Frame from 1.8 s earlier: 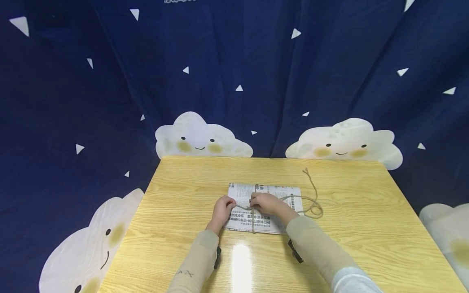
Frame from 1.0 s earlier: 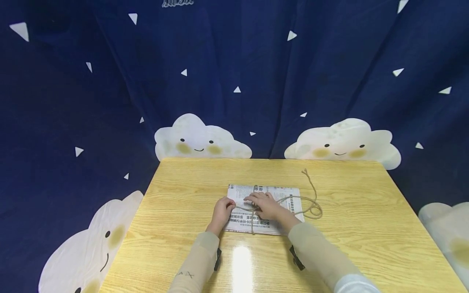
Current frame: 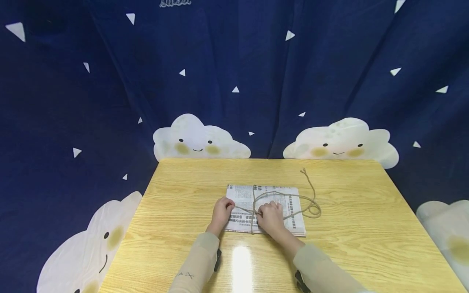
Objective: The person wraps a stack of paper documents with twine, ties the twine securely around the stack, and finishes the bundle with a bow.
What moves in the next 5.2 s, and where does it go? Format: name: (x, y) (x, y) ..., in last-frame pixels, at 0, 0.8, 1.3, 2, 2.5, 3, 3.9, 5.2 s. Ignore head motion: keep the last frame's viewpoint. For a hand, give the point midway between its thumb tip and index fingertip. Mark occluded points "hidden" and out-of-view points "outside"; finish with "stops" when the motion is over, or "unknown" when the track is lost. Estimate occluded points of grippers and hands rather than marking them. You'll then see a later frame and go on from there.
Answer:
brown twine: (267, 209) (266, 210) (267, 212) (268, 211) (267, 211) (268, 209) (269, 206) (260, 201)
left hand: (236, 205) (236, 205) (236, 205) (254, 218) (262, 230) (262, 234) (257, 230) (247, 215)
right hand: (261, 215) (265, 219) (267, 234) (306, 197) (312, 205) (321, 204) (308, 197) (298, 211)

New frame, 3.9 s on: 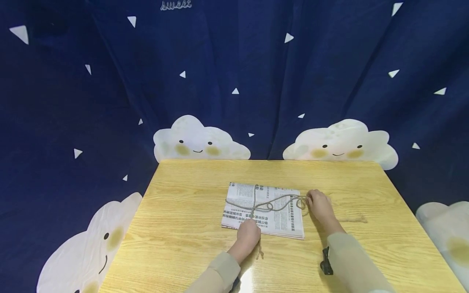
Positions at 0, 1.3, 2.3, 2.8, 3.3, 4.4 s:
brown twine: (268, 207) (260, 202) (259, 202) (260, 201) (258, 201) (262, 209)
left hand: (257, 231) (247, 216) (246, 204) (242, 202) (242, 202) (245, 205)
right hand: (307, 198) (298, 212) (291, 219) (287, 198) (281, 193) (287, 208)

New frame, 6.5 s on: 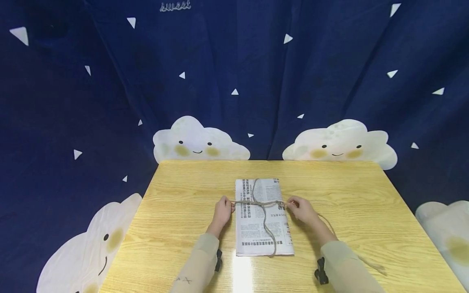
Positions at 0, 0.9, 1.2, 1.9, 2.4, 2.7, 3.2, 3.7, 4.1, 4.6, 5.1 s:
left hand: (232, 203) (241, 205) (241, 204) (245, 204) (238, 204) (236, 203) (235, 203) (239, 202) (245, 205) (243, 204) (243, 202)
right hand: (288, 204) (284, 206) (283, 204) (284, 203) (283, 201) (283, 202) (286, 203) (284, 201) (278, 202) (283, 203) (286, 203)

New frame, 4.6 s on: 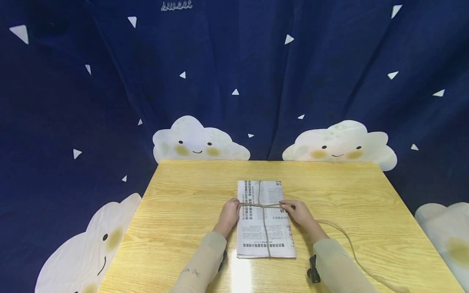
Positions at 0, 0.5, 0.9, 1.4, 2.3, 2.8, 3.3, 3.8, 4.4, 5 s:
right hand: (283, 204) (286, 203) (288, 202) (292, 201) (319, 207) (338, 211) (310, 203) (304, 210) (335, 205) (345, 211)

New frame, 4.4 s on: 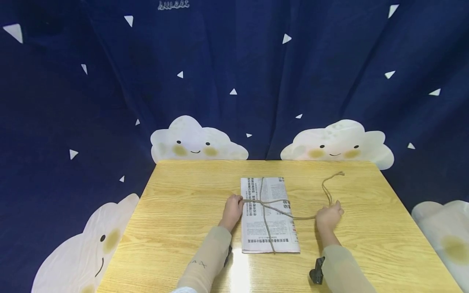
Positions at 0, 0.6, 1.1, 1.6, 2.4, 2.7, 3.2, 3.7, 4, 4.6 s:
left hand: (245, 200) (244, 203) (245, 202) (246, 202) (246, 203) (244, 203) (225, 215) (211, 212) (218, 195) (246, 190)
right hand: (333, 204) (343, 210) (343, 198) (301, 185) (279, 194) (291, 213) (296, 203) stops

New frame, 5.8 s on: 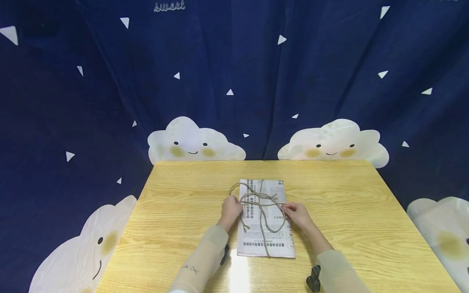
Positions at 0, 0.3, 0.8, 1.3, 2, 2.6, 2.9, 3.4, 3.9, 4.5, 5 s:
left hand: (240, 206) (243, 211) (242, 211) (239, 211) (220, 201) (204, 203) (204, 203) (243, 204) (246, 210) (231, 201) (218, 200)
right hand: (284, 208) (279, 203) (274, 200) (279, 199) (313, 196) (333, 208) (331, 211) (285, 204) (280, 211) (294, 199) (305, 202)

